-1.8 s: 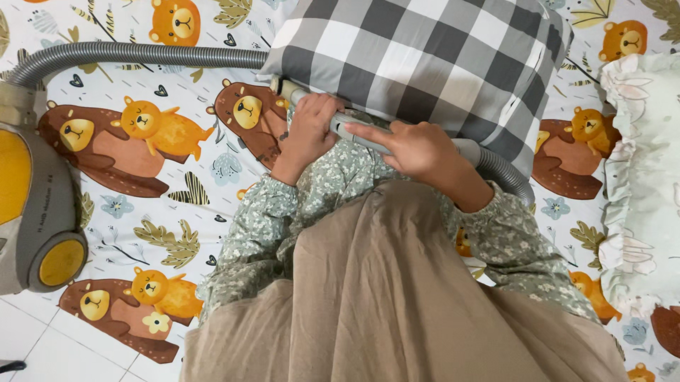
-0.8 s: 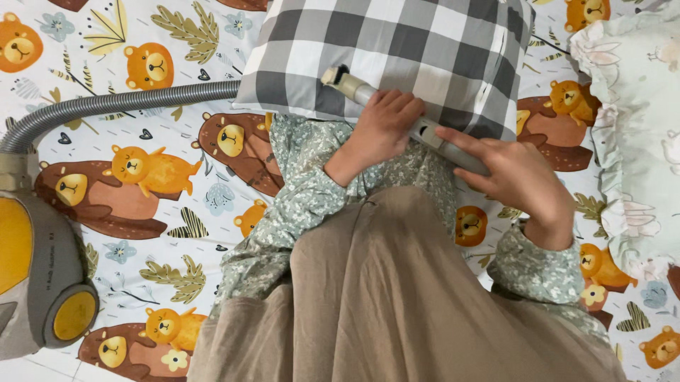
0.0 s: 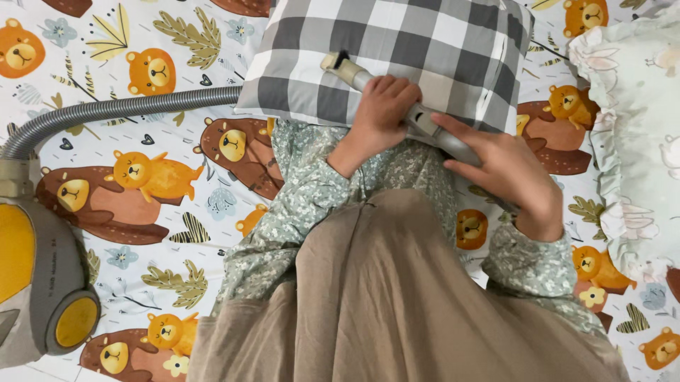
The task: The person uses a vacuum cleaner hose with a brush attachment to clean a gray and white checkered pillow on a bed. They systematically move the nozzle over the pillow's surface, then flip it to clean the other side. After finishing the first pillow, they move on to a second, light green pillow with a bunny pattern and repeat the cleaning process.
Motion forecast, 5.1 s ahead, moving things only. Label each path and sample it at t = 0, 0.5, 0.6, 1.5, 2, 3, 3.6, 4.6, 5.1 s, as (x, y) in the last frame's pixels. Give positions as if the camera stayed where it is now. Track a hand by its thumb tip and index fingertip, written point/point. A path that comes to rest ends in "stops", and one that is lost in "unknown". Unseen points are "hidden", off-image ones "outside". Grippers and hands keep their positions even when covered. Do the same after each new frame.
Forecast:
gray and white checkered pillow: (388, 51) (388, 51) (388, 51) (401, 56) (411, 51) (516, 55) (505, 51) (480, 34) (471, 36)
gray vacuum hose with handle and brush nozzle: (425, 121) (459, 135) (452, 128) (532, 164) (554, 209) (613, 231) (609, 180) (611, 177) (645, 147)
left hand: (403, 117)/(415, 101) (441, 129)/(454, 113) (434, 119)/(445, 104) (400, 139)/(429, 107) (421, 105)/(442, 89) outside outside (488, 91)/(507, 41) (424, 95)/(462, 59)
right hand: (444, 165)/(436, 114) (475, 183)/(476, 131) (465, 172)/(465, 120) (524, 215)/(554, 169) (541, 260)/(573, 219) (585, 277)/(633, 246) (590, 232)/(636, 196) (581, 222)/(630, 186) (603, 189)/(669, 158)

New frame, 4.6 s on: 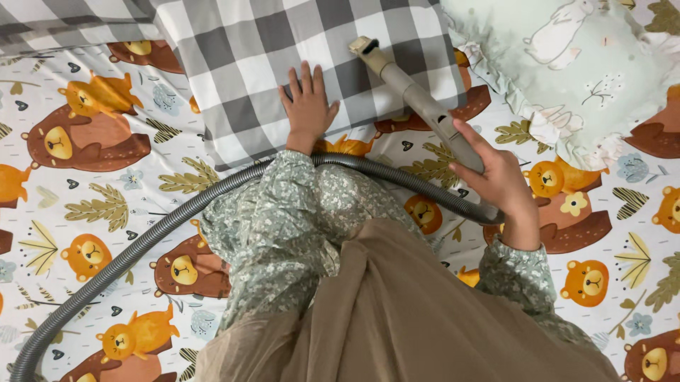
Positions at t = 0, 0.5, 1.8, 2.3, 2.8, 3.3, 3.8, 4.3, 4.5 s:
gray and white checkered pillow: (308, 64) (308, 67) (299, 100) (303, 92) (298, 93) (297, 98) (300, 95) (313, 105) (310, 104)
gray vacuum hose with handle and brush nozzle: (441, 121) (441, 85) (421, 101) (360, 103) (293, 127) (326, 146) (309, 143) (345, 115) (356, 124)
left hand: (337, 104)/(316, 65) (301, 137)/(299, 98) (219, 122)/(198, 139) (224, 109)/(207, 108) (219, 123)/(201, 122) (220, 130)/(204, 130) (216, 130)/(201, 131) (293, 124)/(272, 105) (291, 126)/(269, 106)
right hand: (451, 168)/(458, 119) (446, 133)/(461, 82) (435, 152)/(439, 102) (386, 153)/(377, 97) (328, 167)/(305, 118) (361, 184)/(343, 136) (344, 181)/(323, 134) (368, 157)/(359, 105) (382, 167)/(373, 116)

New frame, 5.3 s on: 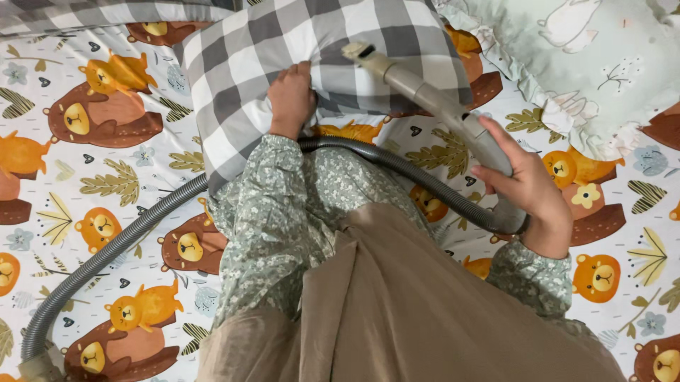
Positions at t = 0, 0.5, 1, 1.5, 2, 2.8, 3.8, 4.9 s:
gray and white checkered pillow: (313, 66) (318, 67) (311, 74) (315, 74) (312, 75) (315, 82) (311, 83) (304, 78)
gray vacuum hose with handle and brush nozzle: (461, 121) (446, 114) (468, 38) (480, 63) (478, 75) (498, 76) (483, 80) (421, 21)
left hand: (305, 89)/(307, 67) (313, 99)/(315, 77) (322, 115)/(329, 98) (322, 117)/(328, 99) (321, 117)/(329, 99) (365, 139)/(356, 82) (362, 136)/(353, 82) (361, 130)/(356, 81)
right hand: (473, 175)/(478, 118) (453, 167)/(465, 114) (459, 78)/(478, 25) (478, 108)/(493, 55) (473, 123)/(492, 69) (494, 120)/(515, 69) (477, 129)/(497, 76) (421, 70)/(431, 13)

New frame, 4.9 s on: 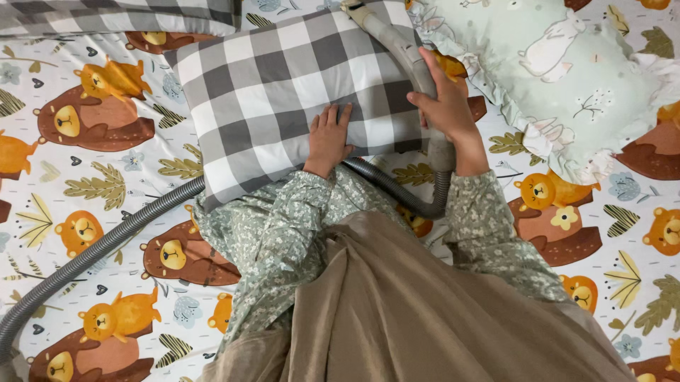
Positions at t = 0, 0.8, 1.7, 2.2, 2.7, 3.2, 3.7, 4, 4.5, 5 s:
gray and white checkered pillow: (300, 98) (294, 105) (307, 115) (305, 114) (312, 112) (316, 109) (313, 104) (315, 106) (311, 96) (308, 93)
gray vacuum hose with handle and brush nozzle: (409, 55) (377, 63) (361, 157) (385, 156) (456, 151) (488, 148) (489, 89) (489, 77) (502, 92) (508, 83)
left hand: (351, 149)/(348, 103) (311, 147)/(291, 119) (291, 173)/(282, 141) (298, 179)/(284, 146) (360, 158)/(368, 122) (369, 153)/(385, 113) (367, 149)/(386, 110) (395, 154)/(395, 94) (408, 109)/(398, 62) (411, 119)/(404, 72)
right hand: (408, 98)/(419, 49) (384, 107)/(389, 57) (388, 195)/(378, 153) (407, 194)/(400, 149) (460, 197)/(475, 150) (480, 183)/(500, 144) (484, 116)/(499, 81) (484, 103)/(501, 70) (495, 123)/(512, 86) (505, 117)/(522, 81)

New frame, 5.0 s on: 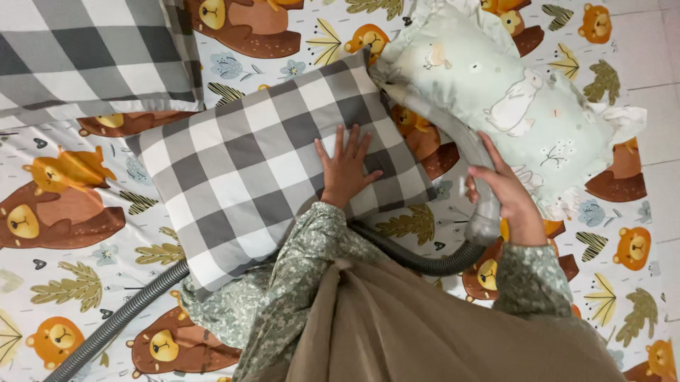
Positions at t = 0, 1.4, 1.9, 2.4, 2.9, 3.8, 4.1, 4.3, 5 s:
gray and white checkered pillow: (278, 164) (232, 179) (233, 178) (215, 171) (228, 170) (260, 175) (263, 178) (265, 179) (272, 181)
gray vacuum hose with handle and brush nozzle: (465, 138) (455, 185) (431, 147) (451, 187) (433, 205) (412, 215) (356, 219) (317, 229) (335, 224)
left hand: (381, 174)/(367, 133) (296, 155)/(289, 118) (294, 155)/(287, 119) (269, 102)/(249, 69) (307, 130)/(285, 102) (235, 232)/(208, 204) (247, 243)/(216, 213) (250, 249)/(215, 218) (252, 257)/(209, 234)
right hand: (469, 171)/(477, 134) (459, 233)/(467, 178) (431, 185)/(438, 133) (457, 241)/(469, 185) (449, 251)/(452, 206) (443, 256)/(423, 208) (394, 249)/(368, 212) (360, 251)/(328, 220) (378, 245)/(338, 214)

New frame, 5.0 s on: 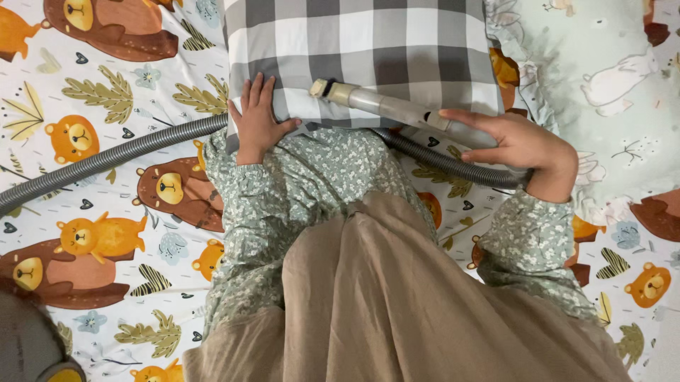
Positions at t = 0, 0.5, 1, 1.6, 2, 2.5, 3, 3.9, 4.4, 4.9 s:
gray and white checkered pillow: (359, 55) (365, 58) (365, 58) (369, 60) (369, 61) (367, 61) (367, 61) (371, 54) (367, 42) (364, 39)
gray vacuum hose with handle and brush nozzle: (427, 118) (427, 111) (335, 121) (395, 115) (396, 115) (427, 112) (479, 127) (479, 103) (447, 49) (430, 32)
left hand: (301, 126)/(271, 79) (283, 141)/(242, 102) (254, 147)/(237, 119) (277, 138)/(263, 104) (281, 135)/(268, 100) (314, 132)/(293, 89) (313, 129)/(292, 86) (334, 114)/(325, 79) (350, 79)/(339, 43) (348, 85)/(337, 50)
right hand: (459, 158)/(436, 108) (468, 143)/(436, 98) (385, 149)/(347, 110) (439, 148)/(411, 101) (438, 149)/(414, 105) (463, 154)/(444, 108) (509, 173)/(498, 119) (496, 155)/(500, 100) (456, 103)/(468, 45) (435, 88)/(447, 28)

